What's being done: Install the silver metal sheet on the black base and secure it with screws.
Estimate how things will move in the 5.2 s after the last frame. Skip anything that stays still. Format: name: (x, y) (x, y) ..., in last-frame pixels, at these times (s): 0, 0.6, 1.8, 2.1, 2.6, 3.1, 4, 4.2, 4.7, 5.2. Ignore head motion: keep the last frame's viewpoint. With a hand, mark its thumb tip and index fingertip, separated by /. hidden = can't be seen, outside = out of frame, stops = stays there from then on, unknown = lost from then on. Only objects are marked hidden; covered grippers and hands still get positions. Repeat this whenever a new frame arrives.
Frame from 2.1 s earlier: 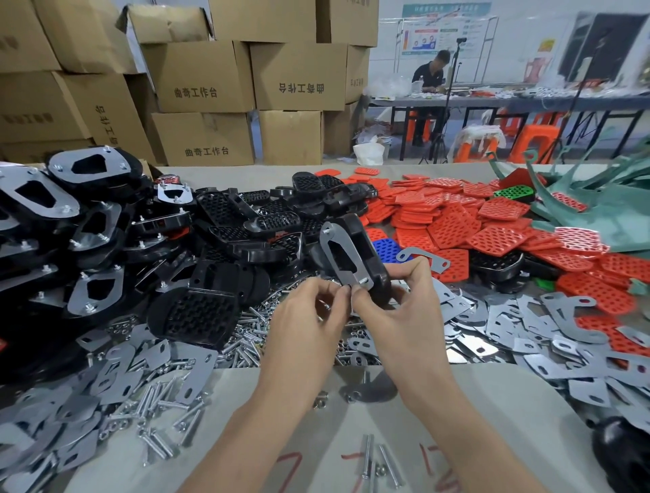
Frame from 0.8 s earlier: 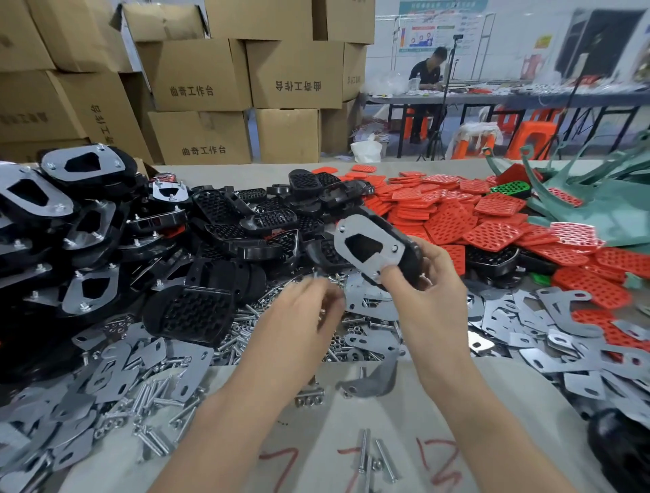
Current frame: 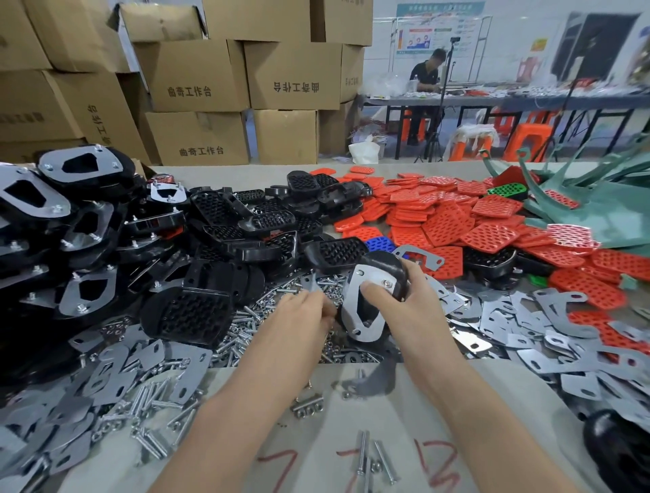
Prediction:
black base with silver metal sheet: (372, 297) (354, 306) (353, 309) (352, 306) (354, 304) (353, 304) (351, 307) stops
left hand: (331, 307)/(337, 309) (339, 281)/(344, 276) (339, 281)/(342, 280) (335, 277)/(338, 276) (331, 278)/(346, 269) (338, 281)/(346, 258) (335, 277)/(343, 274) (337, 276)/(335, 265) (330, 280)/(343, 279) (323, 277)/(336, 262)
right hand: (362, 287)/(371, 263) (342, 288)/(341, 271) (351, 302)/(341, 272) (349, 298)/(342, 268) (351, 298)/(346, 262) (349, 296)/(344, 265) (345, 300)/(340, 269) stops

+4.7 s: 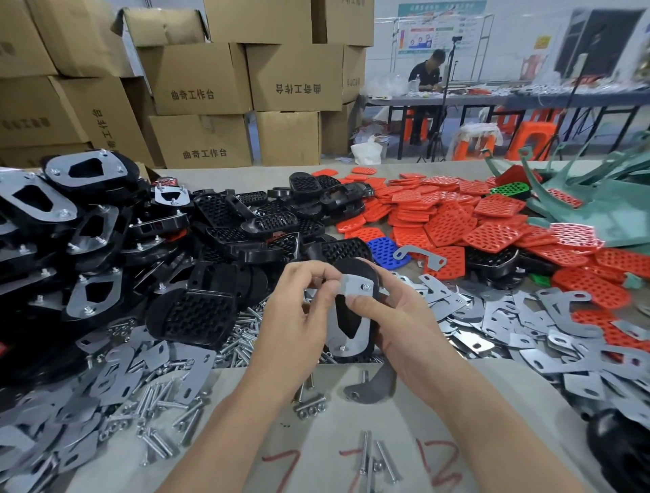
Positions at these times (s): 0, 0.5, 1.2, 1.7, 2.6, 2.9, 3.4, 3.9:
black base with silver metal sheet: (351, 309) (350, 309) (350, 309) (351, 308) (359, 292) (358, 279) (355, 283) (353, 282)
left hand: (332, 280)/(345, 280) (325, 277)/(337, 263) (325, 278)/(343, 271) (340, 277)/(335, 269) (339, 275)/(337, 290) (336, 272)/(340, 295) (325, 274)/(336, 306) (322, 271)/(338, 291)
right hand: (347, 302)/(343, 268) (345, 305)/(343, 268) (350, 305)/(344, 268) (346, 302)/(344, 269) (354, 293)/(359, 250) (351, 291)/(351, 251) stops

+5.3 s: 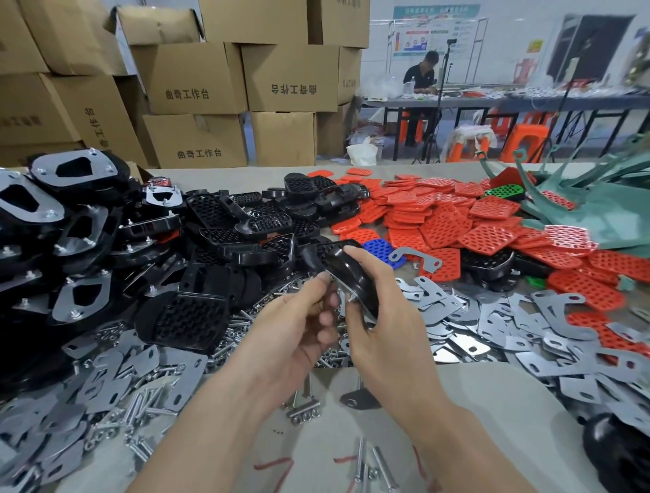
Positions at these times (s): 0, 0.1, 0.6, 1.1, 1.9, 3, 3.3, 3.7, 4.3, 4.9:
black base with silver metal sheet: (350, 281) (351, 282) (353, 282) (358, 279) (384, 271) (372, 272) (362, 269) (358, 266) stops
left hand: (331, 273)/(343, 289) (331, 274)/(339, 295) (330, 272)/(344, 292) (330, 273)/(332, 282) (313, 322)/(330, 303) (327, 291)/(333, 284) (332, 292)/(340, 290) (332, 291)/(327, 297) (331, 290)/(343, 278) (332, 290)/(329, 291)
right hand: (351, 303)/(346, 249) (350, 302)/(348, 248) (354, 303)/(349, 248) (351, 290)/(352, 241) (385, 273)/(369, 261) (348, 294)/(359, 266) (338, 297)/(351, 271) (336, 301)/(347, 275) (340, 299)/(349, 272) (334, 304)/(345, 262)

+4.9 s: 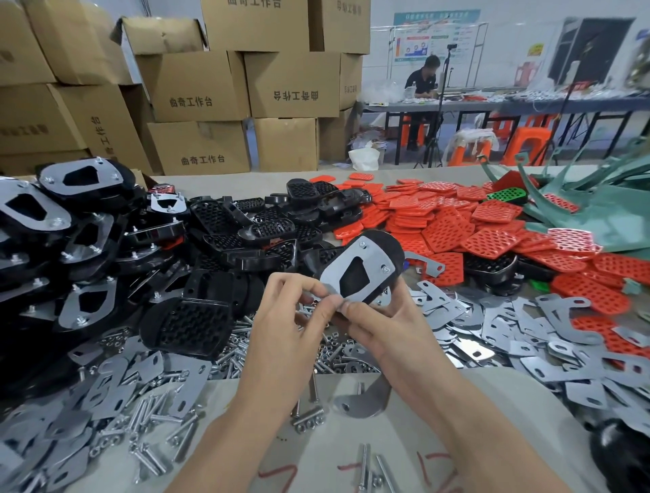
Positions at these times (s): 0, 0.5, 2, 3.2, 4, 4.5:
left hand: (334, 295)/(331, 296) (335, 292)/(333, 267) (335, 292)/(332, 277) (328, 297)/(345, 300) (311, 282)/(331, 280) (320, 284)/(350, 307)
right hand: (337, 309)/(347, 267) (342, 301)/(357, 270) (348, 291)/(347, 279) stops

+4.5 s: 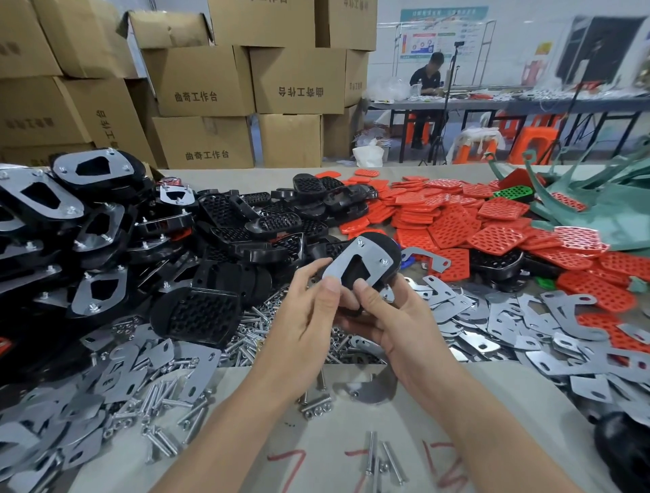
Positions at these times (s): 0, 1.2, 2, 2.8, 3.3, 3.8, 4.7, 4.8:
black base with silver metal sheet: (362, 268) (361, 272) (362, 277) (374, 261) (379, 259) (374, 258) (357, 263) (361, 262)
left hand: (330, 274)/(359, 298) (325, 272)/(354, 288) (323, 268)/(354, 277) (332, 297)/(347, 292) (338, 295)/(342, 289) (339, 291)/(336, 289) (333, 300)/(325, 302) (337, 292)/(332, 295)
right hand: (356, 281)/(350, 267) (357, 279)/(349, 268) (359, 276)/(348, 282) (352, 284)/(370, 254) (354, 281)/(380, 243) (350, 281)/(371, 268) (341, 288)/(356, 270) (343, 289)/(361, 270)

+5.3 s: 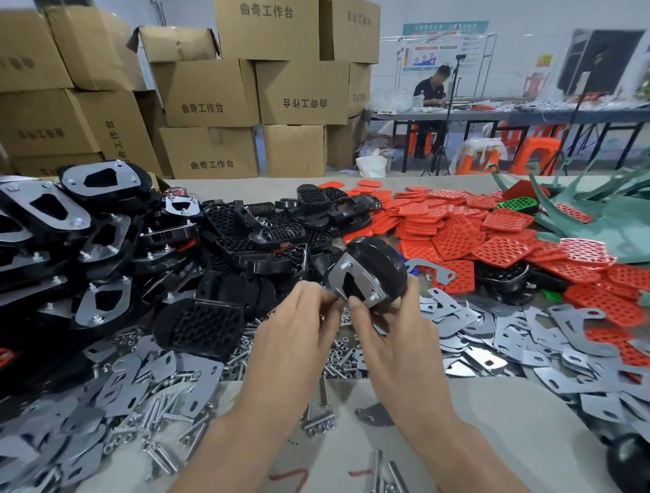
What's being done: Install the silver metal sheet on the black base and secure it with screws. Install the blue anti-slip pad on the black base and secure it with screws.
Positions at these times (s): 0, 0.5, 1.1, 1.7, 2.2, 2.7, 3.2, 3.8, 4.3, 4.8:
black base with silver metal sheet: (367, 274) (366, 275) (366, 271) (316, 244) (65, 186) (13, 198) (58, 216) stops
black base with perforated pad: (263, 264) (263, 264) (263, 264) (263, 264) (263, 264) (263, 264) (263, 264) (263, 264) (295, 253) (308, 210)
left hand: (342, 304)/(333, 312) (352, 297)/(363, 309) (338, 294)/(339, 319) (278, 296)/(272, 295) outside outside outside (210, 221)/(208, 228) (315, 257)/(293, 256) (329, 202)/(297, 189)
right hand: (344, 302)/(362, 287) (341, 305)/(359, 288) (350, 298)/(366, 272) (294, 271)/(305, 236) outside outside (144, 217)/(140, 196) (304, 240)/(301, 222) (375, 243)/(370, 227) (400, 216)/(399, 199)

